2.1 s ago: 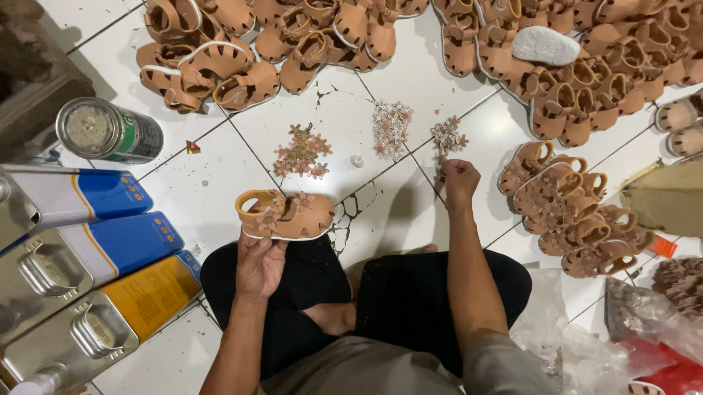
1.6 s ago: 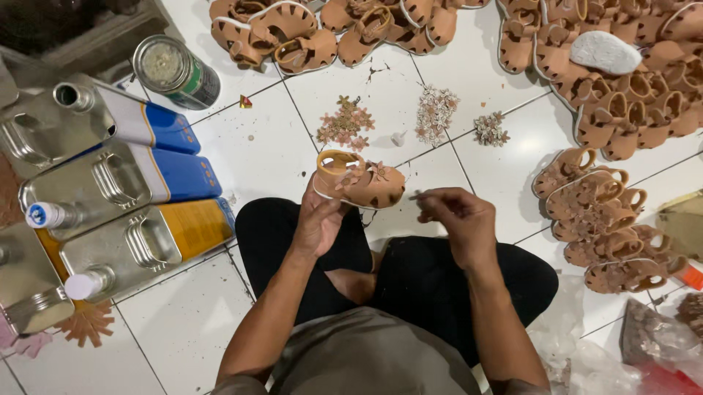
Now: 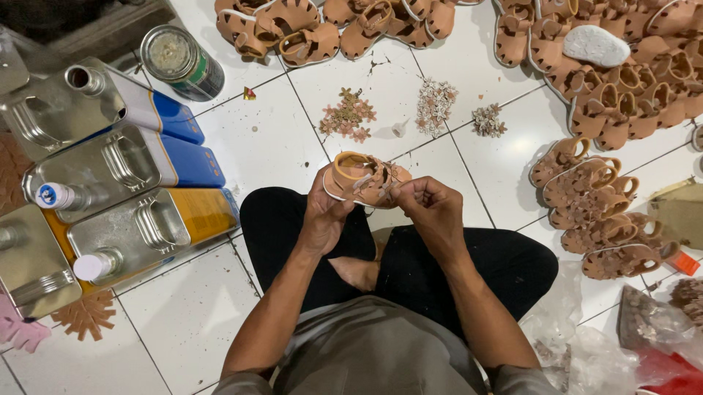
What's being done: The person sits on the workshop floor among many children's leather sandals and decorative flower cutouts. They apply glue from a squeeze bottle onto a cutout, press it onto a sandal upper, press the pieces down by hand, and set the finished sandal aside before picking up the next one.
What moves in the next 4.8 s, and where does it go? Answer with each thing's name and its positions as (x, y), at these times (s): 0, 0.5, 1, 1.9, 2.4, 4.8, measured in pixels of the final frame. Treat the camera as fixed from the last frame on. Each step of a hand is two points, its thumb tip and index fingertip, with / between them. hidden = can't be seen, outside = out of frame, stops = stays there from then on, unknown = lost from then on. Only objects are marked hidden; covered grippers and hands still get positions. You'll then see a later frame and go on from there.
tan child's sandal with flower decorations: (366, 181) (371, 181) (384, 187) (396, 199) (398, 201) (343, 159)
small flower cutout: (390, 187) (392, 184) (400, 190) (408, 204) (411, 207) hidden
left hand: (353, 204)/(345, 163) (358, 203)/(352, 163) (368, 171)/(383, 154) (394, 175)/(393, 166) (401, 184)/(392, 169) (316, 181)/(322, 148)
right hand: (397, 190)/(398, 193) (397, 191)/(405, 200) (416, 192)/(417, 172) (388, 218)/(385, 229) (392, 222)/(393, 229) unknown

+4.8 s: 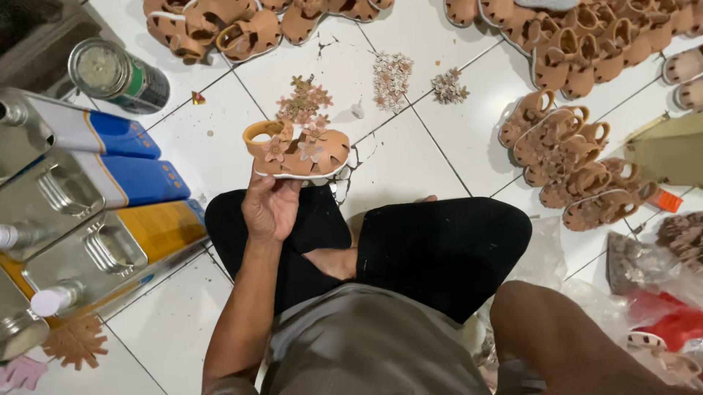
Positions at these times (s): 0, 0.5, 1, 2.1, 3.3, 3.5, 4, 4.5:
tan child's sandal with flower decorations: (297, 151) (299, 144) (294, 139) (308, 123) (335, 131) (334, 132) (334, 134) (339, 135)
small white glue squeeze bottle: (357, 111) (357, 111) (357, 111) (388, 191) (379, 183) stops
left hand: (270, 178)/(274, 143) (276, 171)/(275, 133) (276, 168)/(268, 132) (293, 158)/(283, 125) (326, 173)/(309, 138) (324, 174)/(307, 139) (324, 176)/(307, 139) (328, 175)/(314, 145)

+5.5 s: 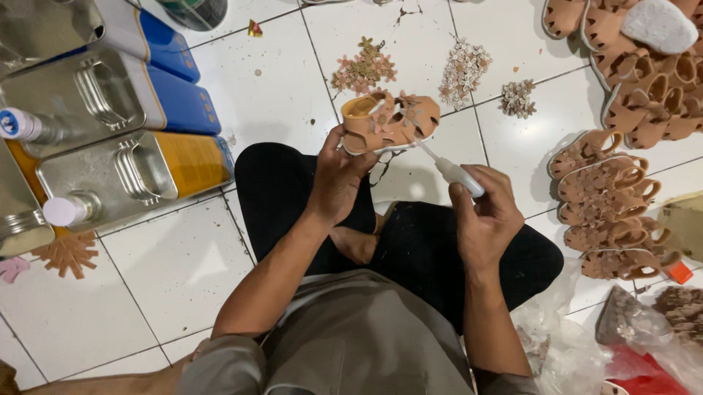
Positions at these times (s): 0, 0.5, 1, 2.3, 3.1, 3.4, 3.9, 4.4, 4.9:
tan child's sandal with flower decorations: (389, 123) (326, 108) (314, 108) (357, 114) (404, 137) (407, 141) stops
small white glue squeeze bottle: (457, 176) (441, 119) (425, 98) (427, 88) stops
small flower cutout: hidden hidden hidden (469, 125) (428, 163) (421, 154) (423, 155) (438, 157) (419, 155)
left hand: (368, 156)/(360, 125) (313, 140)/(303, 110) (304, 139)/(295, 112) (342, 143)/(335, 115) (387, 167)/(377, 136) (391, 171)/(380, 138) (393, 173)/(382, 139) stops
right hand: (455, 183)/(467, 166) (434, 126)/(441, 125) (419, 105)/(433, 96) (474, 130)/(471, 125) (431, 171)/(431, 169) (425, 157)/(422, 160) (429, 160)/(425, 168) (445, 162)/(441, 166) (425, 158)/(424, 167)

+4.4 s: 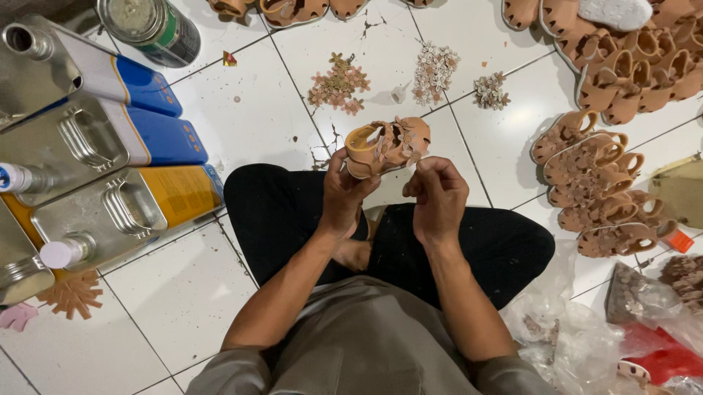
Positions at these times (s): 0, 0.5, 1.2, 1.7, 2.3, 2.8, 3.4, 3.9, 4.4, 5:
tan child's sandal with flower decorations: (387, 147) (386, 148) (387, 148) (388, 148) (374, 159) (373, 166) (381, 177) (386, 179) (380, 172) (381, 171)
small flower cutout: (415, 158) (397, 158) (396, 159) (394, 156) hidden hidden hidden hidden hidden hidden
left hand: (377, 179)/(362, 148) (377, 182)/(359, 149) (378, 181)/(360, 148) (378, 182)/(360, 148) (348, 151)/(359, 132) (356, 143)/(366, 126) (370, 156)/(379, 140) (375, 156)/(381, 143) (363, 144)/(376, 146) (368, 152)/(367, 136)
right hand: (422, 162)/(419, 167) (404, 161)/(404, 169) (402, 160)/(403, 165) (400, 160)/(404, 166) (426, 164)/(425, 154) (385, 172)/(383, 161) (377, 187)/(375, 195) (383, 187)/(379, 200) (399, 188)/(407, 175) (382, 188)/(389, 184)

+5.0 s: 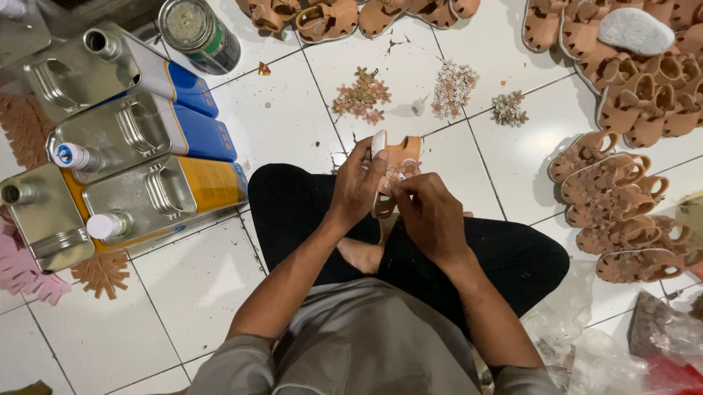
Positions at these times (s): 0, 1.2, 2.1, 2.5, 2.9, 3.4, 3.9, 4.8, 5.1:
tan child's sandal with flower decorations: (395, 173) (382, 178) (436, 168) (579, 125) stops
pile of pink and olive flower cutouts: (361, 95) (361, 95) (361, 95) (361, 95) (361, 95) (361, 95) (363, 95) (334, 88) (335, 93)
small pile of little flower cutouts: (507, 109) (507, 109) (507, 109) (507, 109) (507, 109) (507, 109) (510, 107) (511, 109) (495, 95)
left hand: (384, 155)/(385, 142) (357, 155)/(381, 149) (389, 150)/(404, 162) (360, 168)/(374, 177) (348, 176)/(365, 185) (345, 175)/(364, 186) (381, 133)/(375, 103) (352, 105)/(345, 74) (351, 113)/(319, 78)
right hand: (395, 190)/(402, 186) (377, 180)/(406, 161) (420, 201)/(440, 176) (533, 138)/(570, 124) (453, 100)/(476, 81) (460, 81)/(482, 59) (465, 103)/(485, 85) (502, 99)/(530, 90) (457, 77)/(476, 55)

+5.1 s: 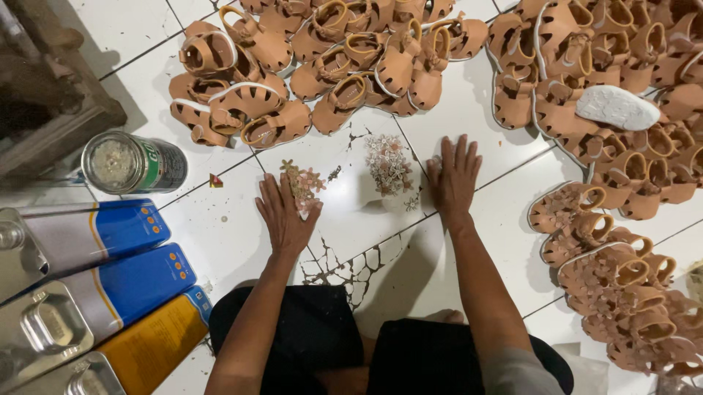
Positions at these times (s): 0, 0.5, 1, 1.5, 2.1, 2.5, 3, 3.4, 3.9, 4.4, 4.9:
plain tan child's sandal: hidden hidden hidden hidden hidden hidden hidden (340, 10) (299, 188) (256, 210) (232, 266)
plain tan child's sandal: hidden hidden hidden hidden hidden hidden hidden outside (313, 273) (360, 292) (351, 291)
small pile of little flower cutouts: (472, 177) (438, 157) stops
left hand: (320, 204)/(280, 174) (319, 198)/(285, 171) (328, 258)/(304, 223) (394, 312)/(384, 263) (345, 246)/(339, 217) (327, 223)/(315, 198) (339, 226)/(328, 203) (338, 225)/(331, 205) (270, 187)/(297, 174) (257, 197)/(229, 190) (314, 276)/(346, 246)
right hand: (428, 157)/(446, 133) (412, 196)/(416, 196) (446, 236)/(450, 233) outside/(627, 357) (426, 238)/(427, 215) (377, 88)/(384, 73) (345, 40)/outside (367, 4)/outside (322, 263)/(297, 251) (370, 279)/(355, 254) (373, 321)/(385, 278)

